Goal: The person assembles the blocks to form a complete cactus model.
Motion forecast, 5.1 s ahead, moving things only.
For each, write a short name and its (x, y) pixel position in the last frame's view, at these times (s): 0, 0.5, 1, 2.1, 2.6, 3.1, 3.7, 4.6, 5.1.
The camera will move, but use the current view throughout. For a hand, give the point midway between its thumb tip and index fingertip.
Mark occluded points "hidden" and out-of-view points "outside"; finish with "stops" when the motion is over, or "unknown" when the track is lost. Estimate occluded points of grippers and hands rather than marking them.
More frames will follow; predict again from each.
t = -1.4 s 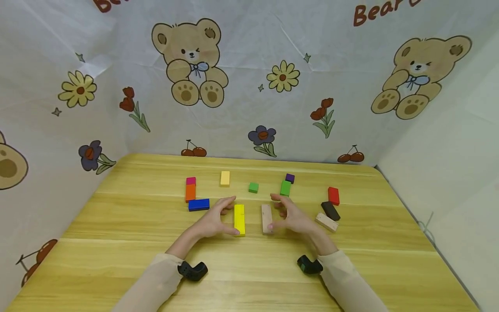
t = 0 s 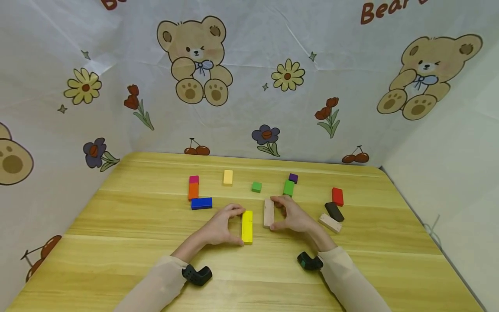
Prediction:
long yellow block: (247, 227) (253, 245) (257, 255) stops
long natural wood block: (269, 213) (266, 211) (258, 215) (256, 220) stops
small green cube: (257, 186) (257, 186) (257, 186) (257, 186) (257, 186) (257, 186) (257, 186) (256, 194) (257, 199)
left hand: (248, 227) (256, 246) (258, 256) (258, 256) (259, 254) (259, 245) unknown
right hand: (273, 213) (270, 212) (262, 217) (260, 218) (261, 216) (266, 191) (262, 187) (262, 193) (263, 200)

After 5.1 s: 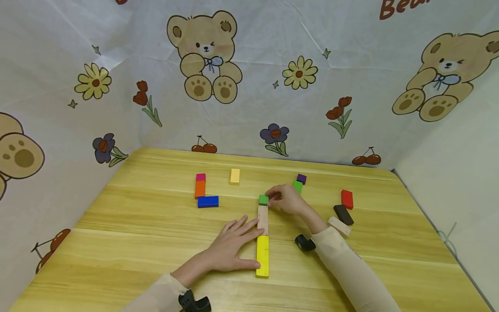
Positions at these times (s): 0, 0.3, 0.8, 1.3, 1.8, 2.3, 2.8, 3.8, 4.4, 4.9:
short natural wood block: (340, 226) (340, 226) (340, 226) (340, 226) (340, 226) (340, 226) (339, 227) (334, 224) (312, 215) (294, 210)
right hand: (270, 200) (270, 202) (270, 201) (270, 199) (310, 209) (349, 220) (350, 230) (344, 228) (322, 218) (304, 213)

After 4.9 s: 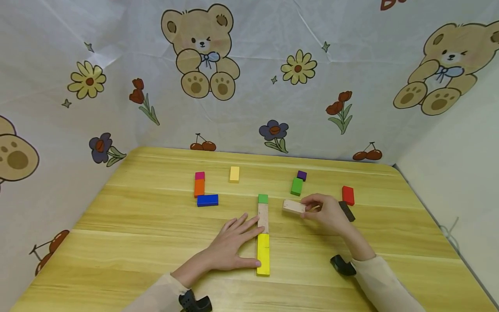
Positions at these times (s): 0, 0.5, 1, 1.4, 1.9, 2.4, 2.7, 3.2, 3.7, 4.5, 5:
short natural wood block: (294, 207) (281, 210) (279, 214) stops
right hand: (305, 210) (291, 213) (289, 216) (289, 217) (289, 215) (324, 206) (349, 204) (349, 211) stops

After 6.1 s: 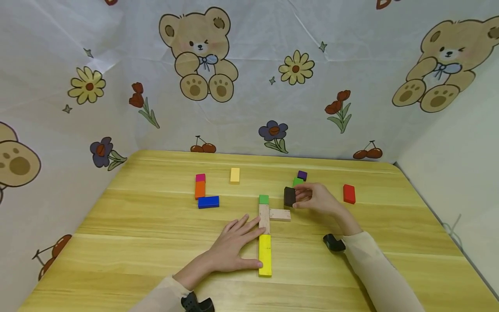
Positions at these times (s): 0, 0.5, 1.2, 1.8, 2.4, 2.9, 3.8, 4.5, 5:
right hand: (298, 198) (296, 199) (295, 201) (295, 203) (295, 203) (294, 203) (305, 189) stops

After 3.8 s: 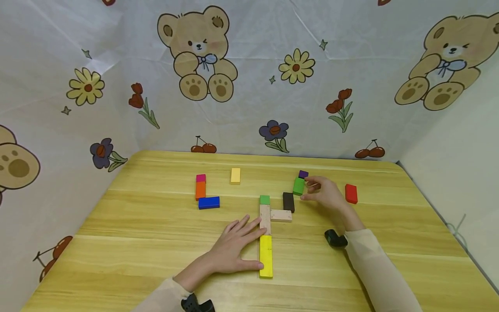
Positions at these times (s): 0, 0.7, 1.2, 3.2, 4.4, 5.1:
green rectangular block: (299, 186) (299, 186) (298, 185) (288, 184) stops
right hand: (306, 189) (306, 188) (305, 188) (297, 184) stops

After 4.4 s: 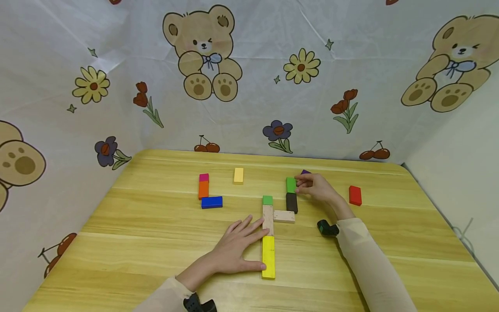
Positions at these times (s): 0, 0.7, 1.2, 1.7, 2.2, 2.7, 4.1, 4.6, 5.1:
right hand: (299, 185) (299, 185) (299, 185) (299, 185) (299, 193) (295, 203) unknown

